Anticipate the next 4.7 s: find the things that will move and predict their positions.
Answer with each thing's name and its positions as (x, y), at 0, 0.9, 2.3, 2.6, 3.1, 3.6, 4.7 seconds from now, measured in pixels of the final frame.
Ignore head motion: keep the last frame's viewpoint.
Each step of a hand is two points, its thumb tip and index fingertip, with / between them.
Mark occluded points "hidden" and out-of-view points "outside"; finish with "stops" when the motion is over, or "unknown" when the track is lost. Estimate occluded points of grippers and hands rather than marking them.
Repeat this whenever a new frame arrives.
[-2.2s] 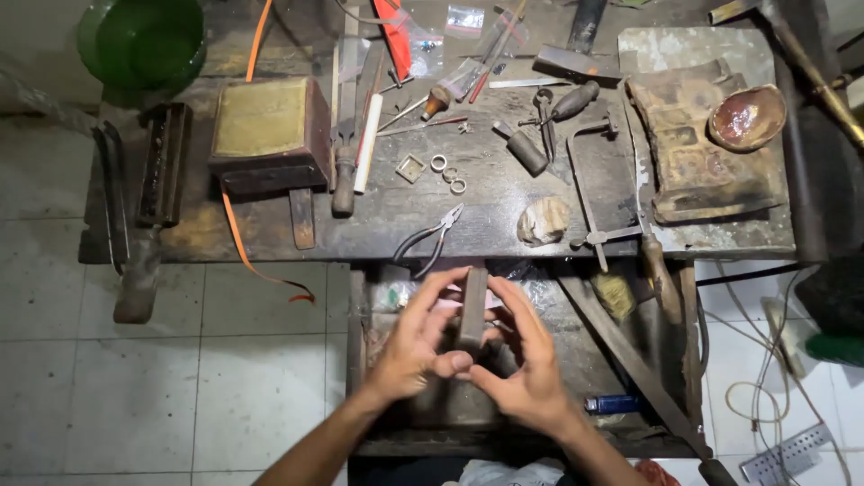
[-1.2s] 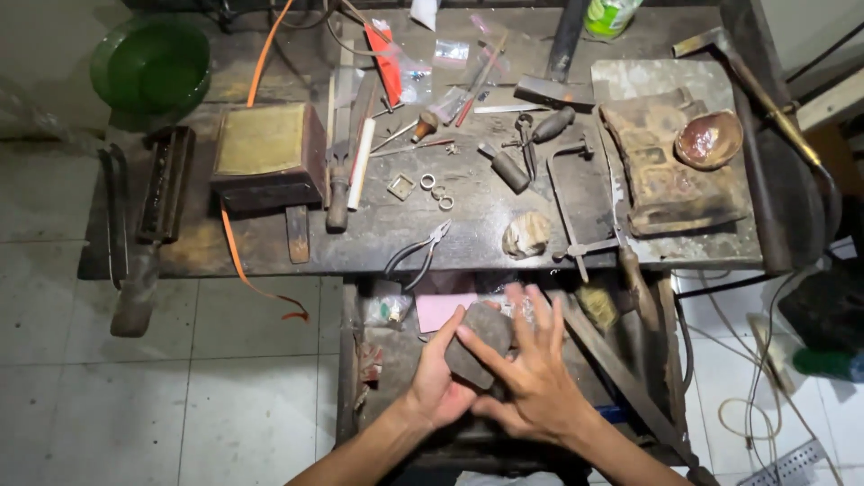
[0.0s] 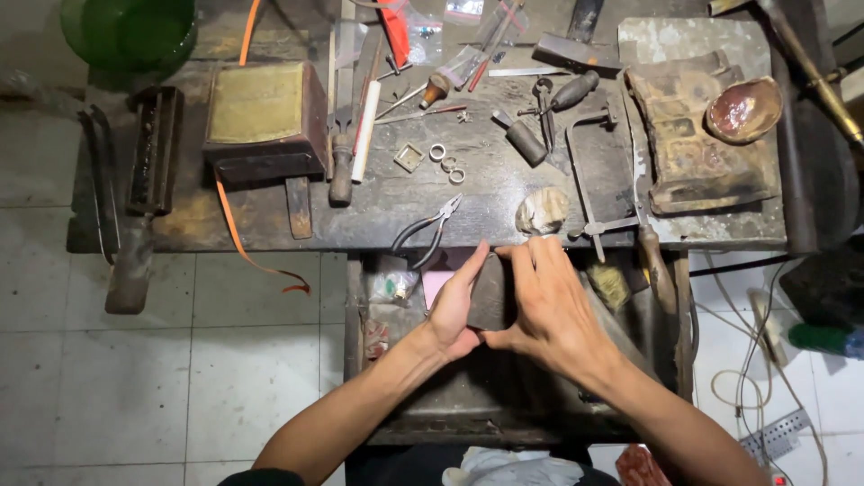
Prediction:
small hinged metal tin: (491, 292) (462, 308) (471, 317) stops
thin metal burr bit: hidden hidden (510, 258) (479, 292) hidden hidden hidden
left hand: (489, 242)/(521, 258) (442, 225)/(497, 234) (444, 235)/(498, 237) stops
right hand: (489, 341)/(501, 255) (464, 393)/(477, 336) (531, 271)/(535, 276) (488, 291)/(491, 293) (489, 299)/(480, 289) (488, 281)/(486, 278) (504, 262)/(500, 244)

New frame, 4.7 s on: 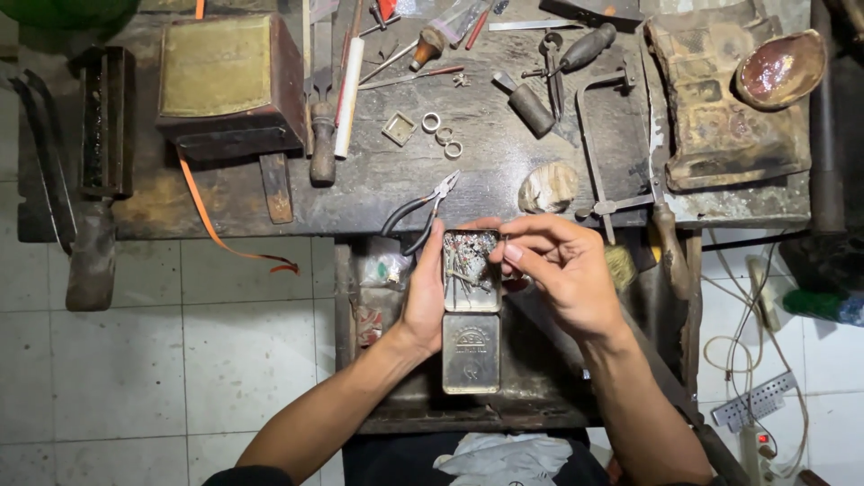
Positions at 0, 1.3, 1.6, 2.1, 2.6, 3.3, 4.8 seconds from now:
small hinged metal tin: (471, 312) (421, 232) (403, 251) (374, 175) (386, 161) (376, 130) (376, 130)
black-handled pliers: (424, 208) (424, 208) (424, 208) (424, 208) (424, 208) (403, 189) hidden
jeweler's saw with wooden handle: (628, 193) (628, 193) (628, 193) (628, 193) (628, 193) (628, 193) (711, 81)
small square metal frame: (398, 128) (398, 128) (398, 128) (398, 128) (402, 125) (407, 91) (407, 91)
left hand: (439, 218)/(499, 216) (352, 171)/(415, 171) (402, 211)/(412, 203) (401, 207)/(354, 140) (409, 184)/(354, 131) (404, 204)/(404, 189) (570, 94)/(560, 111)
right hand: (505, 248)/(501, 227) (473, 297)/(454, 258) (466, 306)/(462, 269) (512, 315)/(506, 284) (540, 311)/(532, 282) (703, 240)/(702, 212) (764, 111)/(773, 84)

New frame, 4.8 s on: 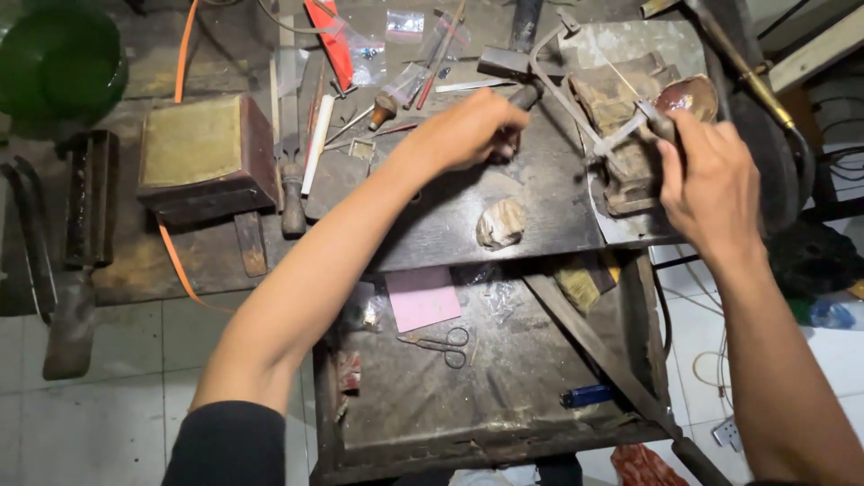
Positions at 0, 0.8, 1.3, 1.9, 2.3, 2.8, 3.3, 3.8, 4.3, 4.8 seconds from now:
jeweler's saw with wooden handle: (621, 124) (609, 101) stops
brass brush with yellow handle: (583, 285) (575, 288) (588, 292) (478, 228) (489, 227) (490, 222) (494, 232) (510, 245) (505, 235) (557, 186)
tool with bulbous dark wooden handle: (524, 99) (504, 98) stops
small metal dividers: hidden (458, 70) (467, 90) stops
left hand: (509, 143)/(502, 158) (465, 126)/(496, 141) (451, 85)/(458, 88) (464, 294)/(465, 292) (447, 278)/(451, 276) (448, 282)/(452, 274) (454, 285)/(458, 276) stops
right hand: (667, 145)/(669, 123) (599, 320)/(589, 269) (599, 309)/(616, 306) (500, 229)/(497, 221) (503, 273)/(502, 245) (509, 270)/(506, 241) (499, 260)/(492, 252) (534, 294)/(510, 278) (532, 292)/(510, 251) (591, 213)/(564, 184)

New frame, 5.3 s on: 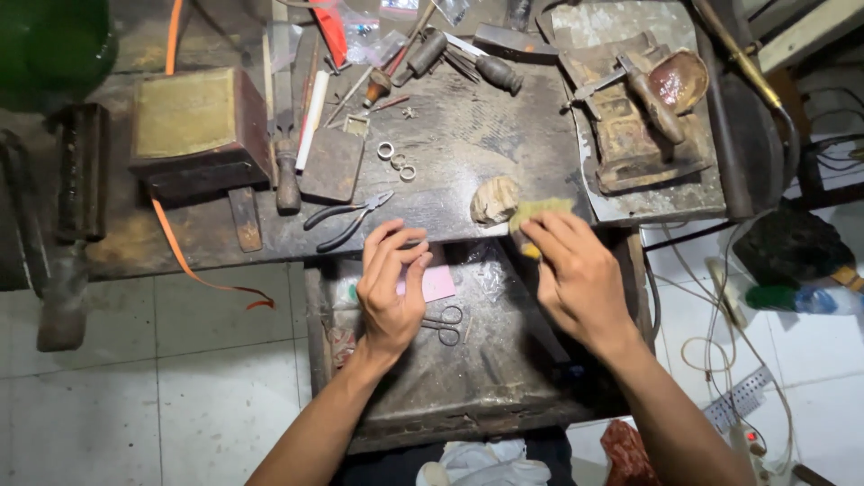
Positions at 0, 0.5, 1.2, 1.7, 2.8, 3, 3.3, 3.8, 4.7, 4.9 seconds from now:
brass brush with yellow handle: (537, 220) (500, 237) (538, 236) (512, 247) (466, 105) (444, 165) (444, 154) (437, 179) (404, 195) (392, 225)
silver ring: (408, 171) (408, 171) (408, 171) (408, 171) (405, 172) (405, 173) (397, 168) (384, 160) stops
left hand: (427, 252)/(428, 248) (417, 245)/(418, 244) (413, 243)/(414, 242) (408, 242)/(410, 243) (419, 170)/(408, 171) (397, 165)/(392, 164) (412, 183)/(414, 177) (384, 210)/(378, 217) (406, 297)/(415, 289) (428, 308)/(435, 306)
right hand: (549, 257)/(524, 229) (519, 267)/(493, 245) (562, 276)/(541, 245) (540, 286)/(513, 255) (499, 122)/(469, 99) (475, 186)/(448, 168) (481, 170)/(441, 150) (475, 176)/(435, 173) (451, 195)/(398, 195) (448, 219)/(392, 222)

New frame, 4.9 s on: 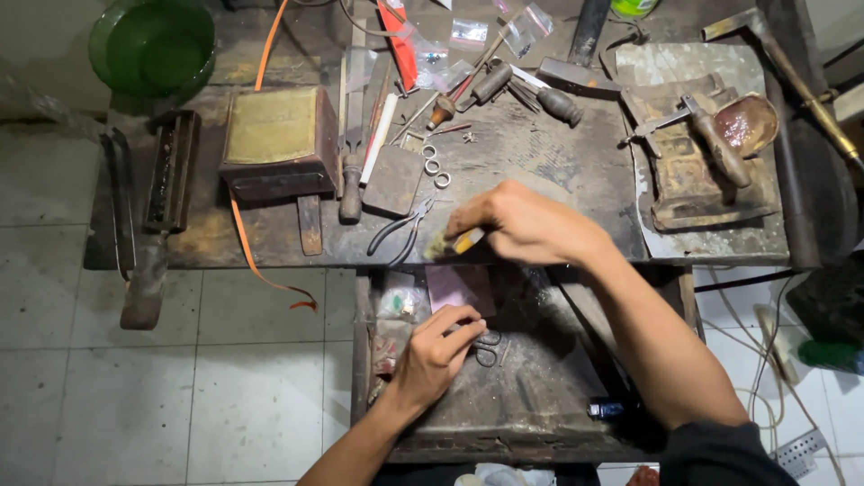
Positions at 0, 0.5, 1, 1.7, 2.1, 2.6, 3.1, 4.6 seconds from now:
brass brush with yellow handle: (450, 243) (459, 264) (471, 268) (504, 193) (504, 201) (504, 212) (504, 223) (481, 272)
left hand: (473, 327)/(480, 325) (460, 308)/(463, 306) (453, 306)/(461, 300) (466, 315)/(473, 303) (463, 313)/(469, 301) (460, 309)/(467, 299) (460, 307)/(466, 297) (467, 313)/(467, 311)
right hand: (505, 242)/(449, 240) (504, 250)/(459, 259) (517, 259)/(470, 268) (539, 201)/(548, 205) (559, 193)/(575, 99) (534, 227)/(500, 165) (557, 284)/(504, 219) (505, 289)/(486, 280)

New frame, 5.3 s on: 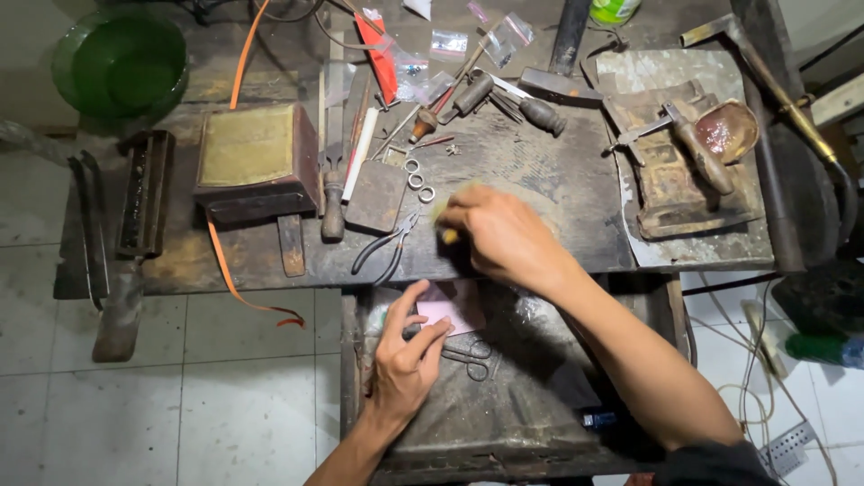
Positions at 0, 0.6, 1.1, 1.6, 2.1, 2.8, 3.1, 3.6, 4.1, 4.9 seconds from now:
brass brush with yellow handle: (447, 221) (416, 238) (416, 256) (462, 278) (469, 258) (521, 228) (522, 246) (613, 240) (534, 281) (503, 187)
left hand: (449, 327)/(450, 319) (423, 300)/(421, 299) (411, 303)/(409, 300) (406, 308)/(403, 302) (419, 309)/(417, 308) (428, 315)/(424, 313) stops
right hand: (482, 238)/(441, 221) (454, 261)/(418, 241) (439, 259)/(427, 250) (490, 269)/(475, 275) (493, 276)/(491, 279) (549, 245)/(518, 227) (561, 275)/(518, 258) (657, 286)/(613, 245) (561, 331)/(523, 293) (507, 214)/(484, 160)

